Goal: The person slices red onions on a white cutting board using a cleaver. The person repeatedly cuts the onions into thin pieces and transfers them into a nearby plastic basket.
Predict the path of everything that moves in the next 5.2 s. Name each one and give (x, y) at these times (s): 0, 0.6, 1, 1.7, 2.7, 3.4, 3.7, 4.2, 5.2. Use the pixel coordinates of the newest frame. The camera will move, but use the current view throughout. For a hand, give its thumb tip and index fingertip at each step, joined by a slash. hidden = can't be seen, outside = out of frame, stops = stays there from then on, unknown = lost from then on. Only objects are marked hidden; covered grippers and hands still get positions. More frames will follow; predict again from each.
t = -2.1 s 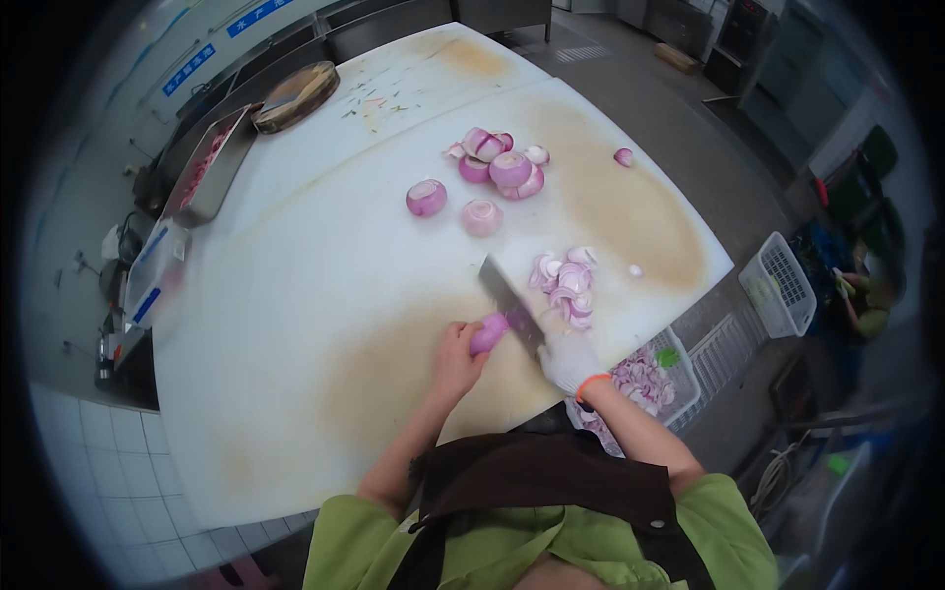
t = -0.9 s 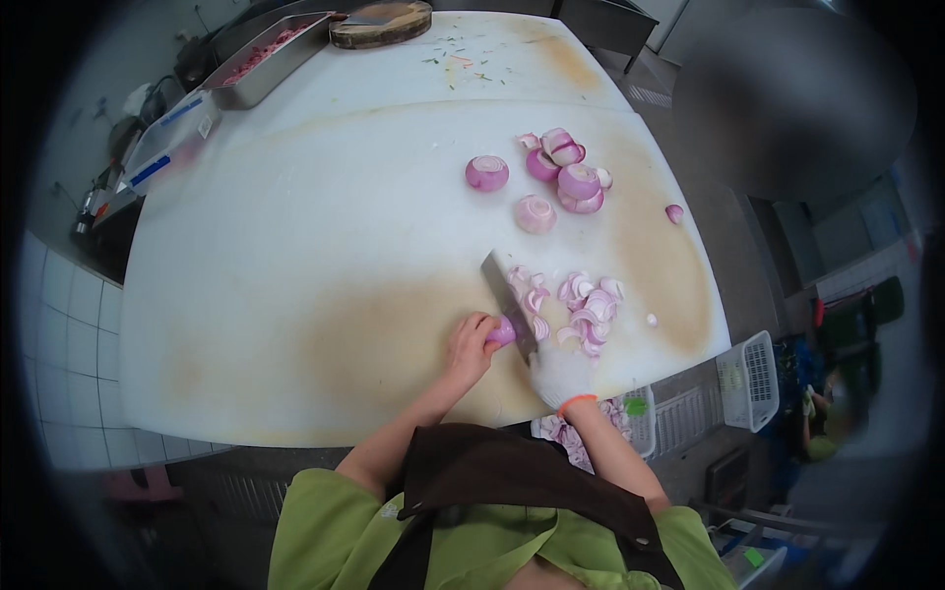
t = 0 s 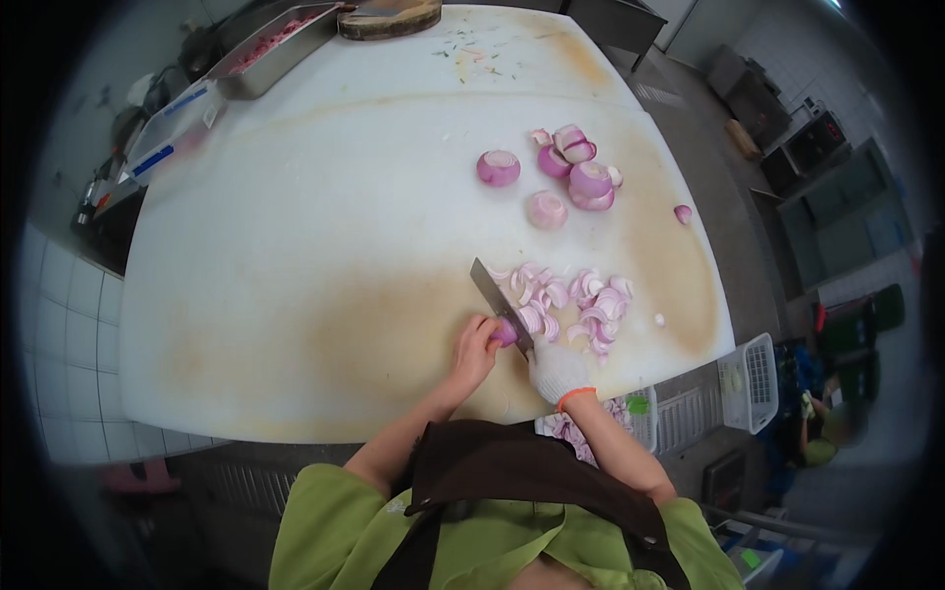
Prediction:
steel cleaver: (501, 302) (494, 306) (517, 309) (477, 331) (617, 424) (618, 495) (645, 496) (606, 359) (564, 328)
pile of purple onion slices: (576, 305) (576, 305) (576, 305) (576, 305) (664, 414) (630, 447) hidden hidden hidden
pale pink peeled onion: (546, 209) (546, 209) (546, 209) (546, 209) (546, 209) (546, 209) (546, 209) (544, 210) (557, 332)
left hand: (497, 341)/(496, 327) (498, 342)/(495, 331) (501, 339)/(504, 332) (452, 275)/(451, 269) (667, 390)/(669, 392) (573, 493)/(613, 479) (582, 453)/(617, 437) (533, 231)/(533, 195) (581, 283)/(583, 249)
right hand: (535, 351)/(545, 349) (532, 358)/(538, 350) (538, 353)/(548, 352) (507, 367)/(515, 366) (604, 458)/(603, 465) (612, 519)/(615, 517) (630, 545)/(634, 540) (605, 424)/(613, 418) (581, 371)/(582, 369)

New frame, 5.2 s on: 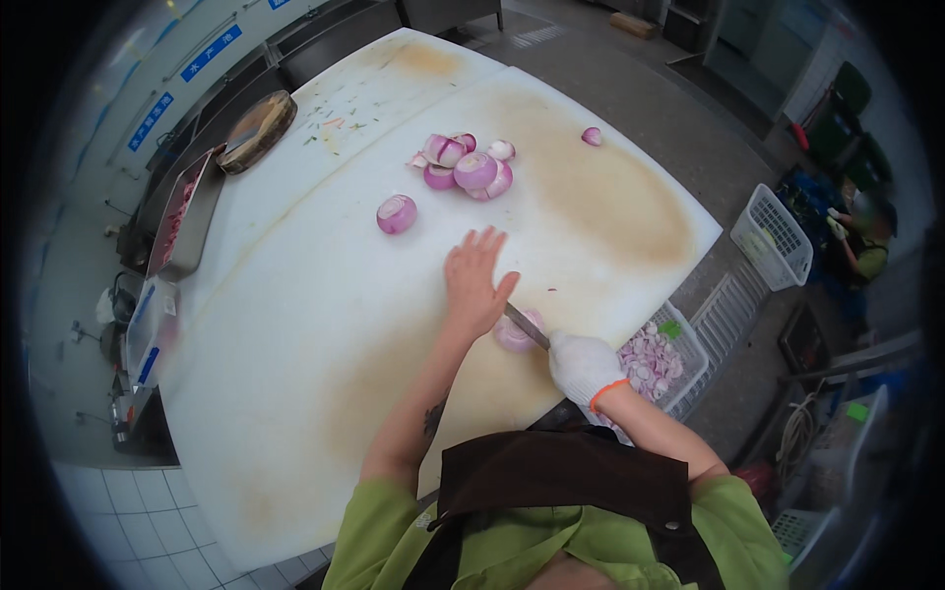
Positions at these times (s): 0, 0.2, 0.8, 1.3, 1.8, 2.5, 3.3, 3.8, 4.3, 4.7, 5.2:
steel cleaver: (523, 323) (521, 323) (527, 293) (517, 314) (505, 298) (493, 313) (481, 328) (484, 330) (492, 320) (490, 313) (471, 319)
pale pink peeled onion: (518, 330) (518, 330) (521, 336) (478, 336) (501, 340) (502, 347) (504, 353) (503, 353) (506, 346) (503, 345) hidden
pale pink onion half: hidden hidden (545, 304) (545, 304) (545, 304) (545, 304) (545, 304) (545, 304) (545, 304) (545, 304) (519, 273)
left hand: (512, 275)/(497, 243) (520, 284)/(513, 257) (513, 350)/(516, 324) (475, 336)/(466, 322) (499, 357)/(493, 340) (508, 362)/(501, 350) (508, 361)/(500, 354) (508, 360)/(502, 352) (510, 353)/(508, 349) (506, 354)/(503, 353) (546, 301)/(554, 285)
right hand: (559, 353)/(562, 349) (554, 352)/(557, 353) (560, 329)/(567, 328) (555, 352)/(563, 349) (541, 342)/(550, 341) (538, 347)/(550, 343) (532, 357)/(544, 352) (533, 357)/(545, 352) (536, 347)/(548, 338) (533, 349)/(547, 343) (529, 361)/(539, 357)

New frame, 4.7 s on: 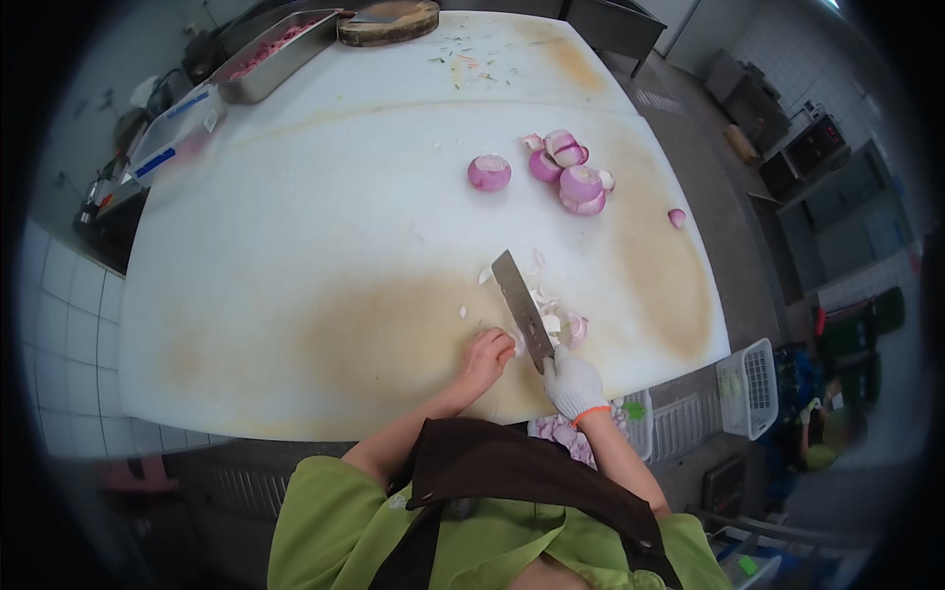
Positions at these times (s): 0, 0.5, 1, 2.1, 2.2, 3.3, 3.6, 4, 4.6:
steel cleaver: (523, 307) (499, 302) (472, 305) (529, 301) (525, 303) (507, 298) (499, 306) (495, 315) (512, 306)
pale pink onion half: (574, 326) (575, 288) (575, 241) (510, 337) stops
left hand: (510, 350)/(510, 348) (571, 324)/(586, 316) (567, 263)/(567, 226) (501, 354)/(502, 332) (502, 352)/(504, 331) (501, 351)/(497, 337) stops
right hand: (544, 359)/(554, 360) (530, 367)/(538, 368) (510, 364)/(518, 361) (550, 355)/(560, 348) (546, 357)/(557, 340) (535, 358)/(545, 349) (530, 361)/(539, 355) (527, 364)/(536, 353) (536, 358)/(547, 356)

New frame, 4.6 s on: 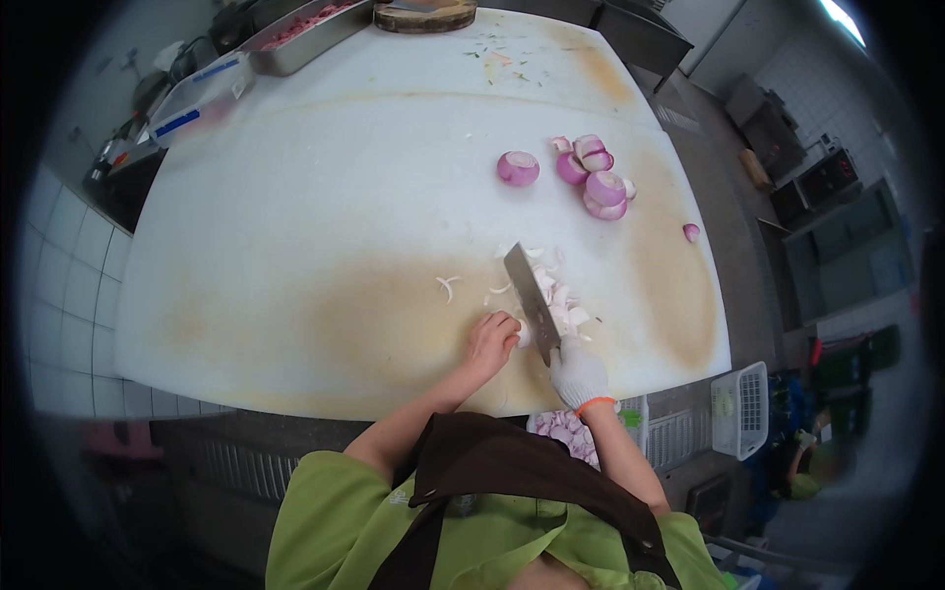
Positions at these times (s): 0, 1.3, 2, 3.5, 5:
steel cleaver: (532, 299) (550, 339) (600, 455) (609, 366) (558, 305)
pile of pale onion slices: (563, 307) (583, 323) (634, 445) hidden hidden
purple peeled onion: (604, 189) (604, 189) (604, 189) (595, 199) (554, 327)
left hand: (515, 339)/(516, 331) (579, 272)/(587, 272) (659, 425)/(661, 426) (579, 216)/(598, 186) (535, 334)/(549, 303)
right hand: (551, 353)/(561, 353) (550, 385)/(557, 388) (584, 494)/(588, 496) (602, 425)/(606, 427) (576, 354)/(578, 350)

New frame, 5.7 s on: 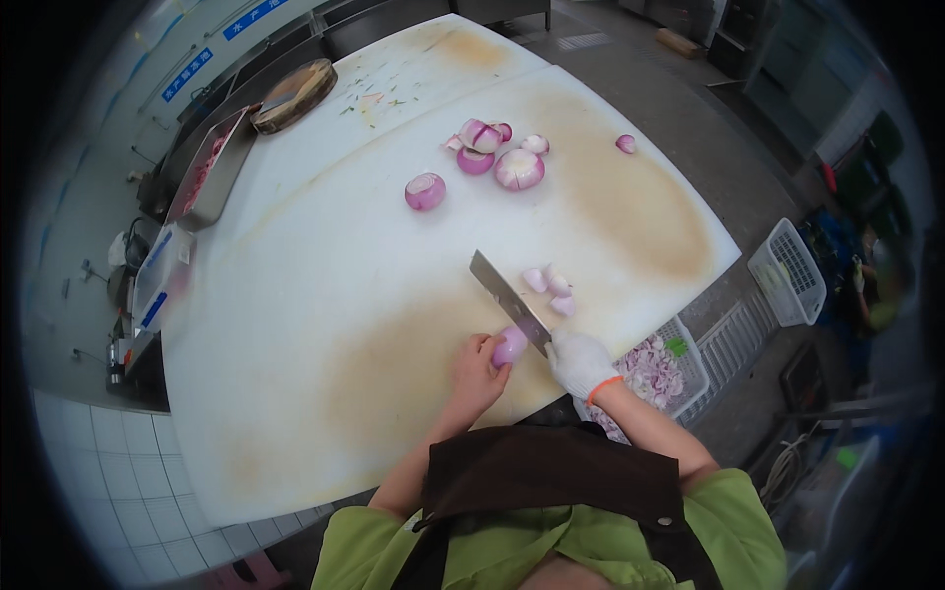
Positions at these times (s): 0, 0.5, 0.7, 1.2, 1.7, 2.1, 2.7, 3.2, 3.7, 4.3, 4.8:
steel cleaver: (509, 299) (506, 299) (505, 316) (498, 317) (504, 303) (492, 323) (489, 327) (511, 302) (505, 301) (494, 313) (493, 327)
right hand: (550, 346)/(559, 346) (548, 343)/(557, 339) (546, 350)/(553, 343) (543, 353)/(553, 346) (545, 352)/(557, 343) (538, 356)/(550, 346) (536, 361)/(547, 354) (552, 337)/(565, 333) (548, 347)/(558, 338) (539, 352)/(550, 344) (538, 360)/(548, 354)

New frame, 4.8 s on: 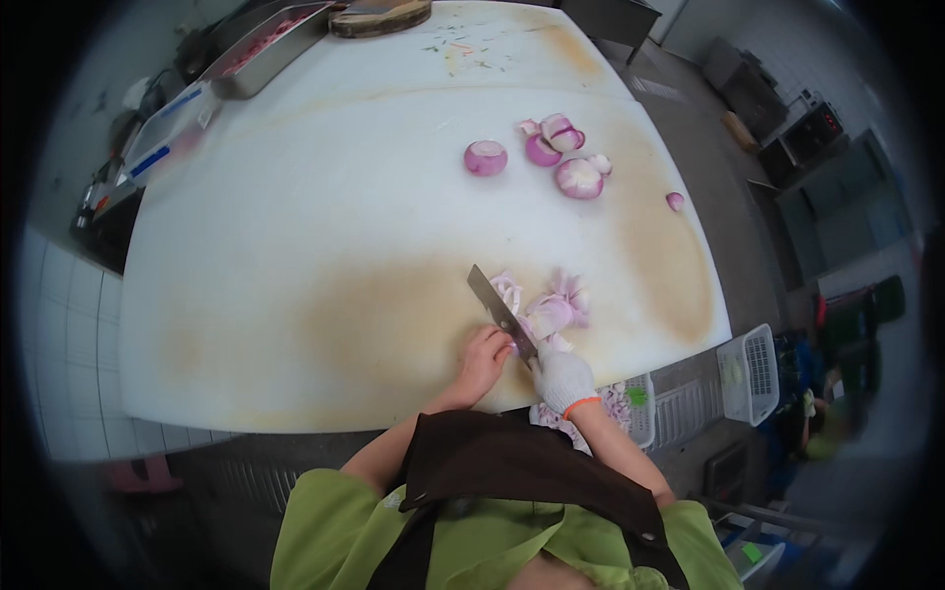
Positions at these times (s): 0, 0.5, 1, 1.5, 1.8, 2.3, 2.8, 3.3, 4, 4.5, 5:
steel cleaver: (502, 313) (472, 296) (478, 321) (541, 296) (541, 300) (539, 301) (536, 298) (522, 301) (512, 292) (501, 293) (490, 302)
purple onion half: (574, 296) (575, 260) (575, 227) (460, 333) (489, 331) (482, 325) (502, 333) (507, 333) (504, 332) (500, 334) (497, 339)
left hand: (508, 344)/(507, 338) (574, 325)/(586, 290) (588, 235)/(573, 238) (490, 328)/(471, 326) (494, 328)/(476, 297) (463, 337)/(469, 307) (495, 352)/(491, 328) (494, 348)/(507, 328) (498, 344)/(503, 327) (498, 349)/(493, 339) (492, 350)/(489, 342)
right hand: (533, 360)/(543, 358) (528, 357)/(527, 348) (517, 358)/(515, 354) (559, 349)/(566, 343) (560, 357)/(568, 348) (556, 354)/(566, 350) (554, 354)/(564, 350) (543, 349)/(553, 348) (536, 350)/(547, 350) (532, 355)/(541, 348) (526, 354)/(534, 350)

